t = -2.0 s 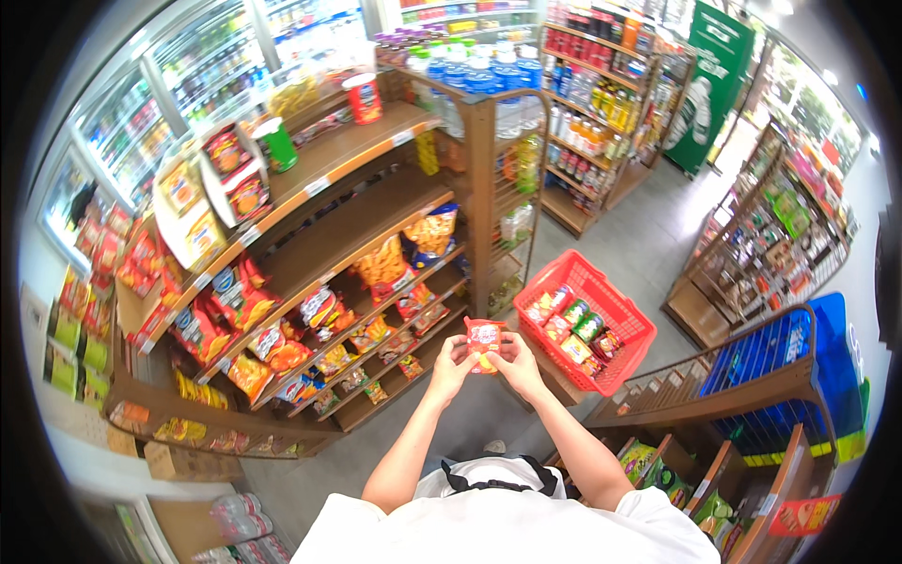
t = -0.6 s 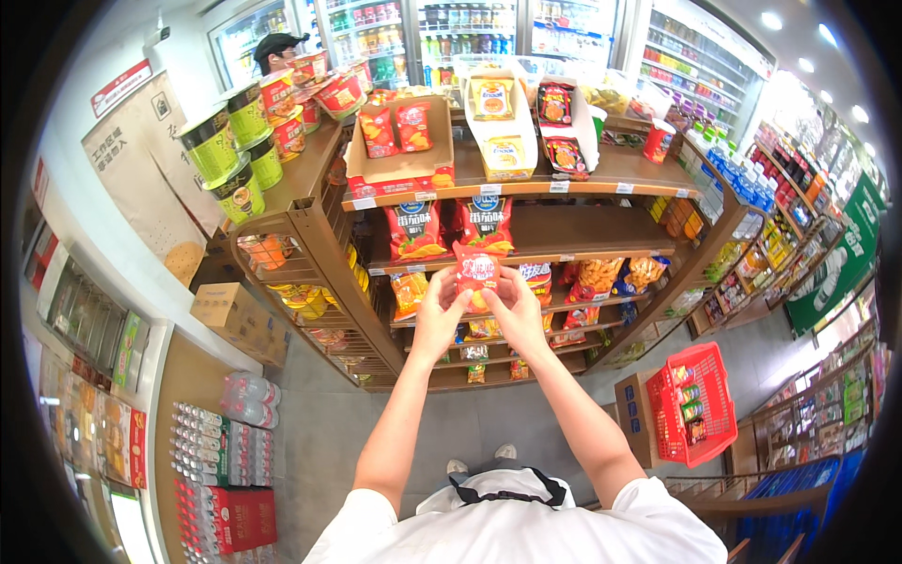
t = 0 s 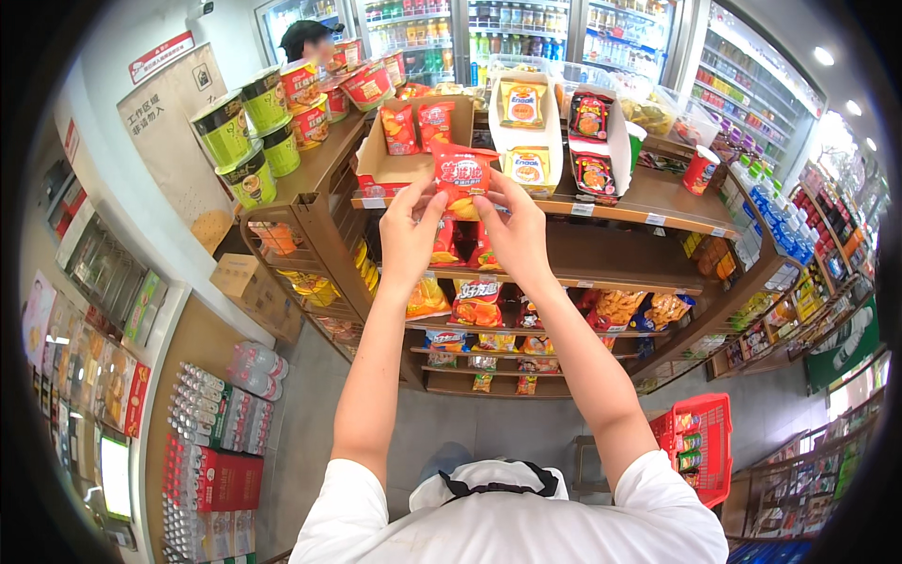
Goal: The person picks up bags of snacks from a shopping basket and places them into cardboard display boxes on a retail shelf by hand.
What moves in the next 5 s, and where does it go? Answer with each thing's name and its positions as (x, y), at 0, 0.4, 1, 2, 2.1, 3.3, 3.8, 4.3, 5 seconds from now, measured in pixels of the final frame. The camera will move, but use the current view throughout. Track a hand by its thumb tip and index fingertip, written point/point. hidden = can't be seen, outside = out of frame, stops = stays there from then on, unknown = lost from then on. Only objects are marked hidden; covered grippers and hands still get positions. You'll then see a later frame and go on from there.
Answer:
small red snack bag: (462, 182) (443, 138) (410, 128) (397, 141) stops
left hand: (442, 198)/(434, 175) (423, 153)/(418, 133) (394, 138)/(395, 127) (384, 145)/(382, 129) (393, 142)/(389, 124) (698, 305)/(707, 296) (731, 400)/(738, 397) (739, 392)/(742, 393) (701, 405)/(700, 408)
right hand: (479, 201)/(489, 170) (458, 157)/(468, 137) (426, 139)/(426, 125) (420, 156)/(430, 130) (425, 153)/(433, 126) (734, 364)/(740, 348) (747, 469)/(752, 457) (750, 475)/(752, 466) (716, 458)/(714, 455)

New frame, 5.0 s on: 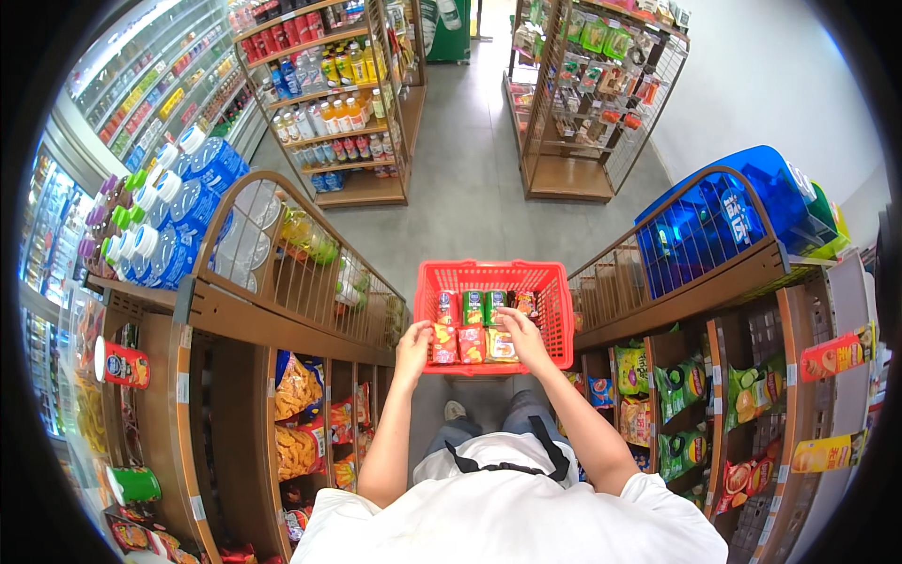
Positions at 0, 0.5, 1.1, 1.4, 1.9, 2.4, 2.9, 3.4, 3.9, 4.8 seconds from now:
small red snack bag with yellow chips picture: (443, 345) (443, 345) (444, 352) (453, 345) (470, 331) (472, 331) (483, 344) (466, 401) (407, 484) outside
left hand: (426, 329)/(429, 323) (432, 342)/(426, 337) (442, 355)/(441, 350) (449, 350)/(442, 344) (465, 337)/(457, 329) (470, 337)/(462, 326) (475, 358)/(460, 340) (468, 416)/(453, 399) (414, 492)/(393, 479) outside
right hand: (506, 318)/(500, 311) (480, 331)/(470, 337) (457, 350)/(453, 352) (459, 346)/(462, 345) (475, 339)/(480, 332) (480, 343)/(486, 326) (494, 355)/(494, 333) (486, 398)/(478, 383) (429, 471)/(418, 463) outside

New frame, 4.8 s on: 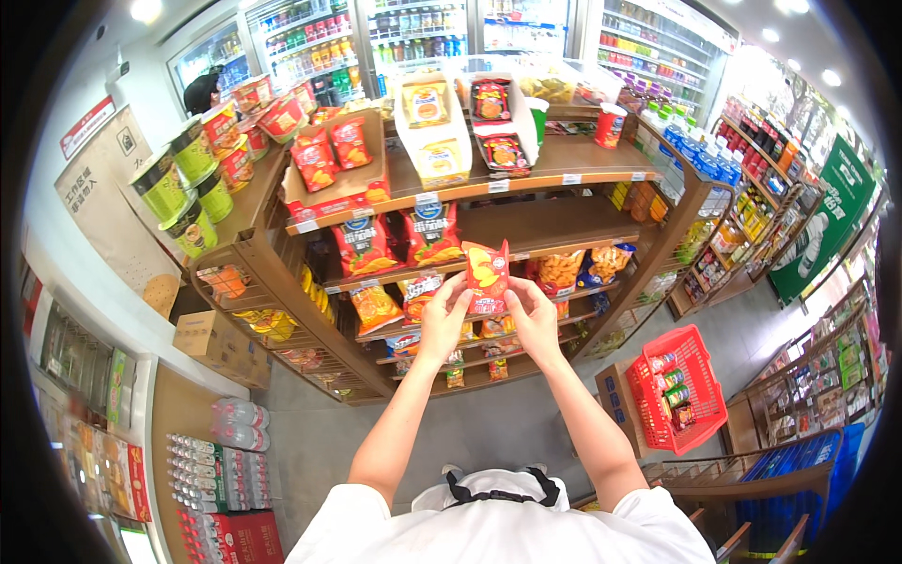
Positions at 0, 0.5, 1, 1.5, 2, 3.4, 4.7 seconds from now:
small red snack bag with yellow chips picture: (486, 278) (429, 215) (387, 157) (373, 132) (347, 134) (348, 153) (348, 153)
left hand: (471, 292)/(468, 271) (409, 234)/(404, 212) (372, 177)/(366, 161) (359, 152)/(353, 138) (336, 150)/(334, 134) (362, 148)/(362, 131) (694, 287)/(700, 286)
right hand: (510, 293)/(509, 280) (454, 232)/(455, 218) (413, 169)/(411, 148) (396, 141)/(393, 127) (367, 141)/(367, 125) (410, 144)/(414, 127) (744, 344)/(744, 331)

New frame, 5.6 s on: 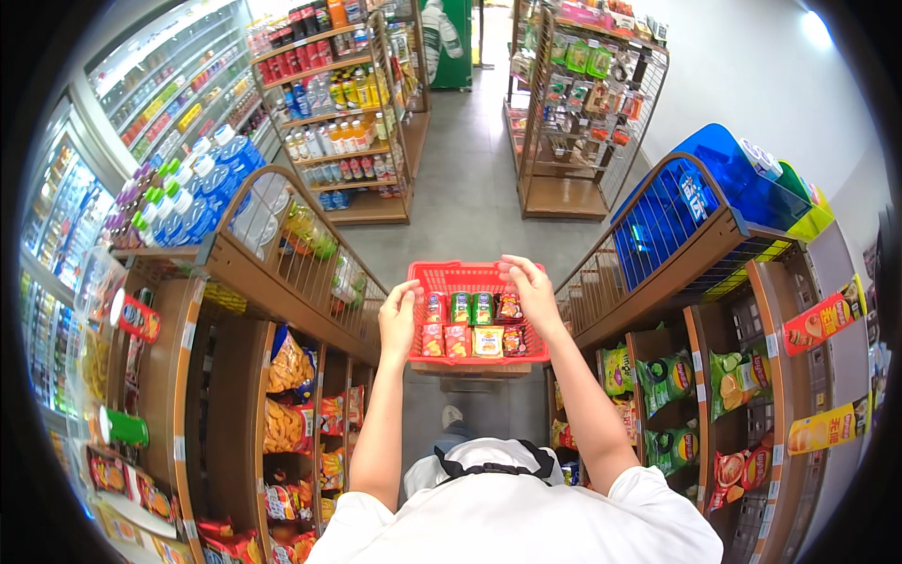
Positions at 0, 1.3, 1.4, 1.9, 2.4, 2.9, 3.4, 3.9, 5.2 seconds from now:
small red snack bag: (458, 341) (458, 341) (458, 341) (459, 341) (457, 317) (456, 318) (451, 336) (428, 404) outside
left hand: (411, 292)/(419, 283) (444, 343)/(445, 344) (445, 344)/(446, 345) (452, 346)/(451, 345) (457, 327)/(450, 322) (455, 330)/(444, 320) (450, 344)/(434, 336) (430, 410)/(413, 408) outside
right hand: (513, 268)/(503, 258) (478, 330)/(475, 333) (473, 336)/(471, 338) (470, 341)/(468, 346) (465, 331)/(474, 320) (462, 329)/(472, 314) (460, 343)/(464, 322) (440, 407)/(437, 384) outside

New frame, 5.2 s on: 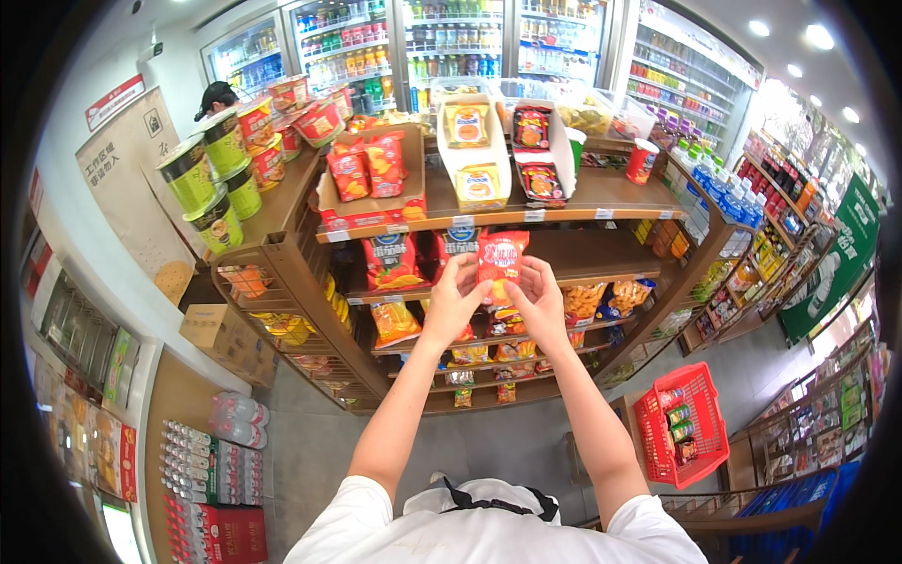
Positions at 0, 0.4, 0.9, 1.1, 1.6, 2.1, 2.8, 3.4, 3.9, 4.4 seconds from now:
small red snack bag: (500, 265) (406, 199) (347, 174) (344, 169) (345, 180) stops
left hand: (488, 283)/(475, 258) (400, 220)/(385, 193) (342, 187)/(333, 171) (336, 183)/(332, 170) (331, 191)/(334, 169) (327, 182)/(326, 175) (405, 261)/(410, 249) (579, 320)/(587, 315) (694, 371)/(699, 371) (708, 370)/(711, 372)
right hand: (506, 285)/(518, 260) (420, 220)/(433, 191) (372, 182)/(371, 161) (368, 178)/(364, 160) (357, 193)/(360, 175) (363, 193)/(374, 170) (447, 262)/(444, 242) (643, 350)/(640, 335) (727, 423)/(727, 411) (732, 438)/(733, 428)

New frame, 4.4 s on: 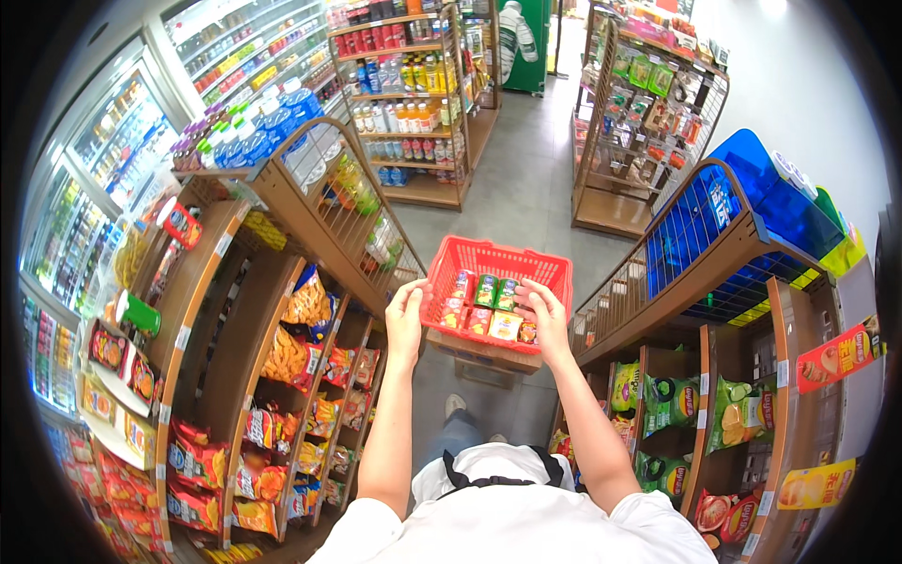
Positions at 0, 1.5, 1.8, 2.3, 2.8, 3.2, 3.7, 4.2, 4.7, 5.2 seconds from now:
small red snack bag: (454, 316) (454, 316) (453, 324) (461, 321) (475, 302) (472, 289) (476, 297) (469, 332) (381, 375) (269, 433)
left hand: (418, 289)/(426, 282) (444, 296)/(453, 308) (447, 311)/(453, 318) (459, 317)/(454, 320) (469, 304)/(465, 302) (465, 294)/(460, 290) (472, 304)/(462, 295) (466, 340)/(452, 332) (384, 384)/(370, 380) (281, 444)/(266, 440)
right hand: (532, 293)/(523, 281) (475, 307)/(472, 308) (460, 324)/(462, 325) (465, 318)/(468, 322) (479, 304)/(487, 302) (474, 297)/(487, 291) (481, 308)/(491, 292) (476, 342)/(484, 322) (393, 381)/(391, 364) (285, 439)/(276, 418)

